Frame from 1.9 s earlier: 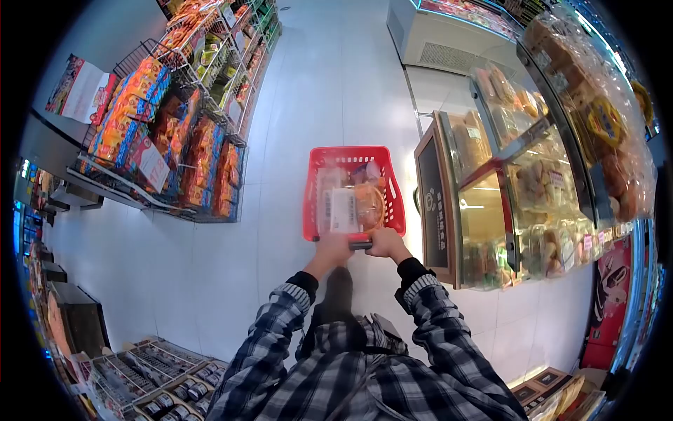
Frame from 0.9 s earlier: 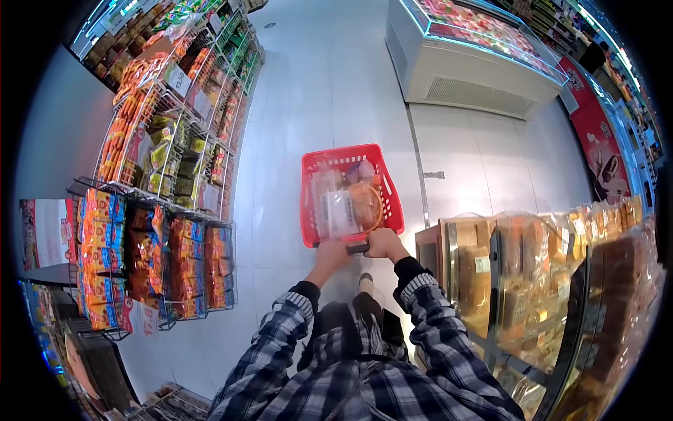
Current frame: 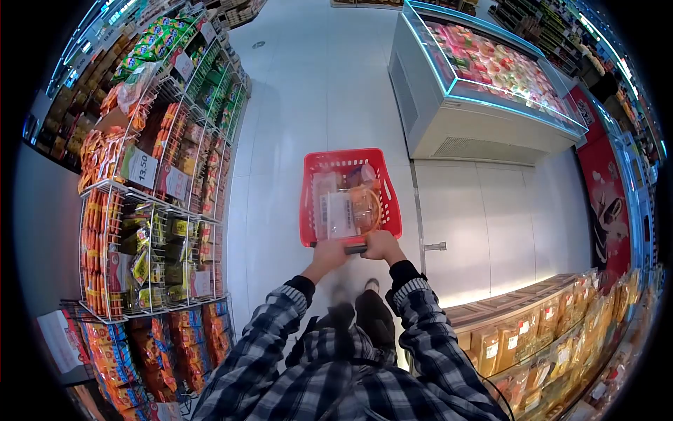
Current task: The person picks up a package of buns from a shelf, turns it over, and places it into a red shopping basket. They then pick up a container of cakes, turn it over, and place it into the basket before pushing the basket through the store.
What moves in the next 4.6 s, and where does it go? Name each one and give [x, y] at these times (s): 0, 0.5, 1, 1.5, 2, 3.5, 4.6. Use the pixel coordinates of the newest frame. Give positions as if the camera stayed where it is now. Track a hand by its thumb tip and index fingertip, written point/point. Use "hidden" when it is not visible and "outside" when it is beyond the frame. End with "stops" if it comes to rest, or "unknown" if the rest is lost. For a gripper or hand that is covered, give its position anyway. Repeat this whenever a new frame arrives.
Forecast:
red shopping basket: [348, 197] [349, 117] [341, 71] [330, 39] [325, 16] outside outside
left hand: [349, 255]/[342, 250] [346, 163]/[341, 162] [343, 101]/[338, 103] [336, 60]/[332, 62] [333, 28]/[331, 29] outside outside
right hand: [365, 252]/[370, 245] [362, 162]/[367, 159] [356, 101]/[359, 100] [347, 57]/[350, 57] [342, 29]/[343, 29] outside outside

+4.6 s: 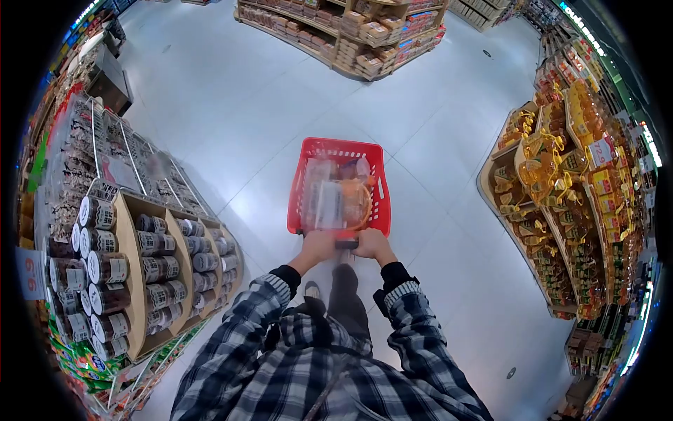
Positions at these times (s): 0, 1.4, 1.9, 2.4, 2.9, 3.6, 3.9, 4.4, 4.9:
red shopping basket: [341, 186] [283, 35] [270, 13] [252, 4] outside outside outside outside outside
left hand: [337, 246]/[332, 243] [291, 55]/[289, 57] [275, 28]/[272, 30] [256, 15]/[254, 16] [239, 4]/[237, 6] outside/[222, 1] outside outside outside
right hand: [354, 249]/[359, 242] [305, 55]/[308, 55] [285, 23]/[287, 24] [265, 11]/[265, 12] [248, 1]/[248, 2] outside outside outside outside

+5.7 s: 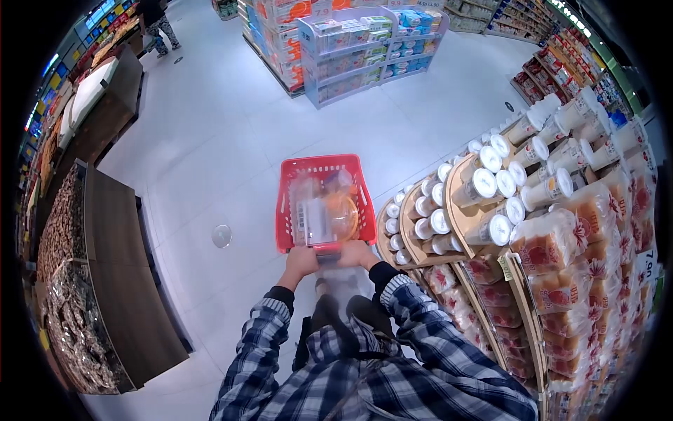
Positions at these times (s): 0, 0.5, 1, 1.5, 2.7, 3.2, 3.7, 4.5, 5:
red shopping basket: [324, 202] [331, 138] [346, 94] [358, 63] [417, 35] [436, 30] [454, 30] [472, 28] [475, 22]
left hand: [319, 262]/[312, 258] [310, 183]/[306, 181] [319, 125]/[316, 126] [333, 82]/[331, 82] [398, 42]/[397, 43] [417, 34]/[416, 34] [439, 30]/[439, 31] [462, 29]/[461, 29] [470, 26]/[469, 26]
right hand: [339, 262]/[344, 256] [327, 187]/[333, 187] [336, 130]/[339, 132] [346, 87]/[351, 90] [408, 45]/[410, 49] [426, 35]/[428, 38] [447, 36]/[447, 37] [470, 33]/[470, 35] [477, 29]/[477, 31]

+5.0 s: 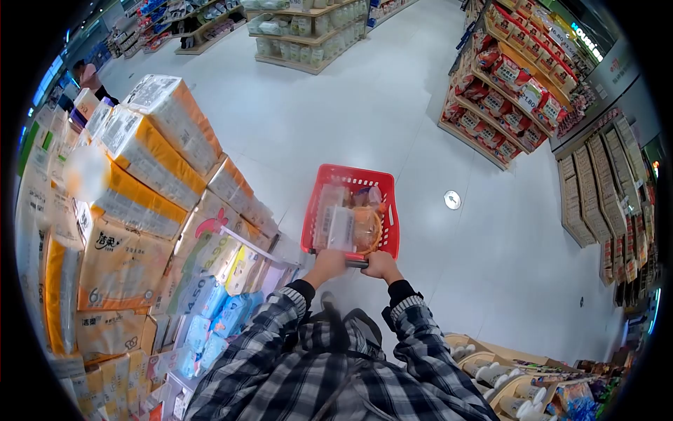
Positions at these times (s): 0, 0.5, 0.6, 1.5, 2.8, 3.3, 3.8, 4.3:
red shopping basket: [352, 212] [347, 153] [347, 142] [320, 78] [274, 35] [253, 30] [236, 25] [220, 22]
left hand: [342, 265]/[338, 262] [348, 197]/[343, 198] [349, 186]/[344, 187] [331, 104]/[327, 108] [286, 44]/[284, 47] [267, 35]/[264, 39] [247, 27]/[247, 30] [228, 25]/[227, 27]
right hand: [363, 270]/[367, 264] [367, 199]/[368, 195] [368, 185]/[369, 182] [346, 100]/[346, 99] [295, 41]/[295, 41] [273, 31]/[274, 32] [254, 25]/[255, 26] [234, 21]/[235, 22]

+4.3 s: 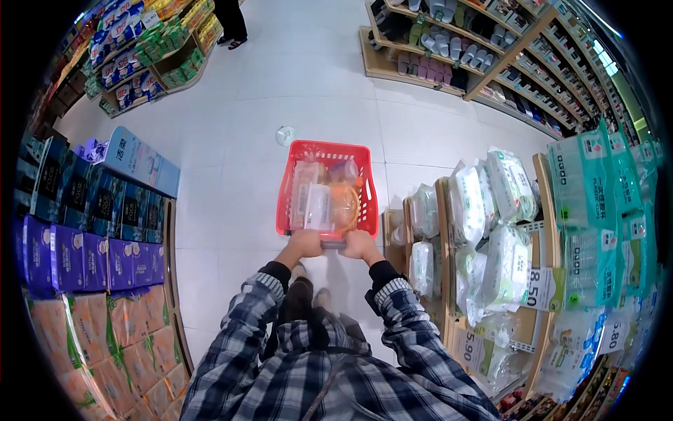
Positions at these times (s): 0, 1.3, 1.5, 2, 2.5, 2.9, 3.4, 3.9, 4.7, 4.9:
red shopping basket: [328, 188] [335, 34] [335, 27] [331, 11] outside outside outside outside outside outside
left hand: [320, 251]/[316, 246] [331, 56]/[328, 52] [331, 48]/[329, 44] [336, 24]/[333, 24] [330, 10]/[329, 11] outside/[329, 1] outside outside outside outside
right hand: [343, 252]/[348, 246] [342, 52]/[341, 50] [343, 44]/[340, 41] [344, 25]/[345, 25] [340, 11]/[341, 13] outside/[339, 2] outside outside outside outside

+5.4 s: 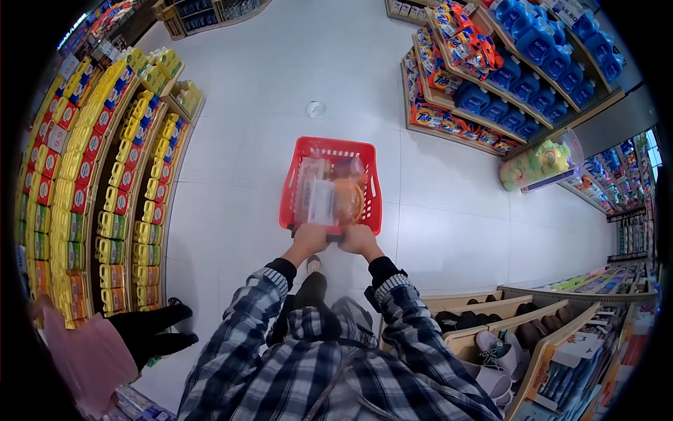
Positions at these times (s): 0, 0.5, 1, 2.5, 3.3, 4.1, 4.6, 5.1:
red shopping basket: [332, 184] [338, 113] [346, 61] outside outside outside outside outside
left hand: [327, 240]/[322, 237] [327, 155]/[323, 154] [335, 90]/[333, 89] [353, 2]/[351, 3] outside outside outside outside
right hand: [343, 243]/[344, 237] [342, 157]/[344, 156] [348, 89]/[349, 90] [361, 3]/[362, 4] outside outside outside outside

